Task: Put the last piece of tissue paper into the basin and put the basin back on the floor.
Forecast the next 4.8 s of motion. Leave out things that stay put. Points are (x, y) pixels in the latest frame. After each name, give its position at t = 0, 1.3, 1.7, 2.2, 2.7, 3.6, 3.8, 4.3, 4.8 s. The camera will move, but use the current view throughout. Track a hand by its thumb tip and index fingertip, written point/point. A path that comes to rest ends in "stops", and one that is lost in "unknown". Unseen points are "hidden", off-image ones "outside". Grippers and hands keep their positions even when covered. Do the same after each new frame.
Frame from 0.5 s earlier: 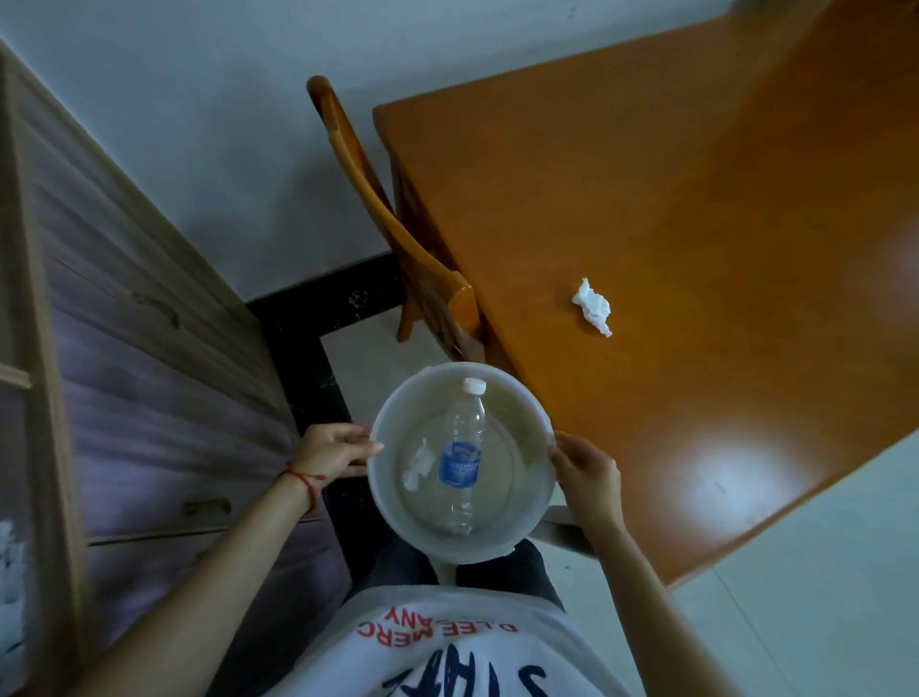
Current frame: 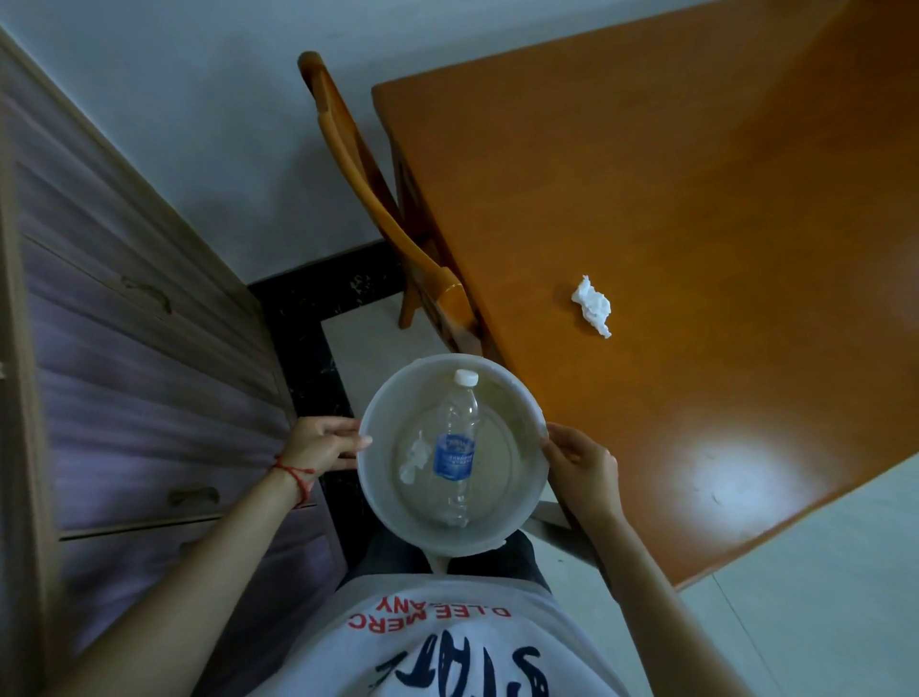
translucent white plastic basin: (452, 456) (453, 454) (451, 456) (427, 467) (410, 481) (458, 623) (473, 667) outside outside
crumpled white tissue: (592, 306) (575, 324) (476, 387) (464, 482) (446, 498) (507, 628) (522, 678) outside outside
left hand: (373, 438)/(371, 424) (370, 440)/(370, 425) (372, 440)/(372, 425) (343, 465)/(345, 449) (328, 488)/(325, 472) (368, 675)/(358, 648) outside/(368, 680) outside outside
right hand: (541, 438)/(536, 427) (580, 322)/(581, 315) (478, 406)/(484, 379) (508, 438)/(521, 409) (499, 455)/(498, 440) (546, 567)/(537, 545) (569, 622)/(560, 599) outside outside

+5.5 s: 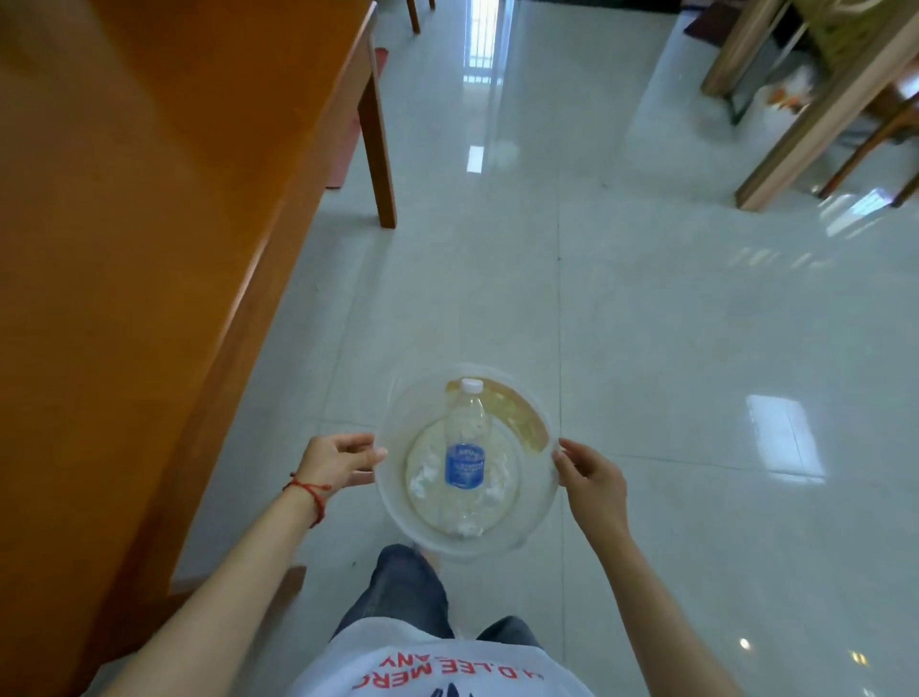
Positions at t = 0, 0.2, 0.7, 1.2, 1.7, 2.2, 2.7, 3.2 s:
translucent white plastic basin: (467, 460) (465, 379) (485, 238) (503, 132) (465, 79) (443, 88) (436, 151) (428, 195)
crumpled white tissue: (495, 481) (492, 396) (506, 254) (523, 138) (481, 81) (459, 85) (449, 147) (440, 192)
left hand: (386, 452)/(373, 437) (392, 367)/(380, 360) (421, 232)/(410, 235) (450, 131)/(436, 138) (422, 77)/(412, 86) (407, 87)/(398, 97) (405, 155)/(398, 162) (400, 199)/(394, 204)
right hand: (556, 452)/(553, 442) (548, 371)/(547, 366) (554, 223)/(552, 222) (560, 110)/(557, 113) (512, 64)/(510, 68) (483, 74)/(482, 79) (469, 140)/(467, 142) (456, 184)/(456, 187)

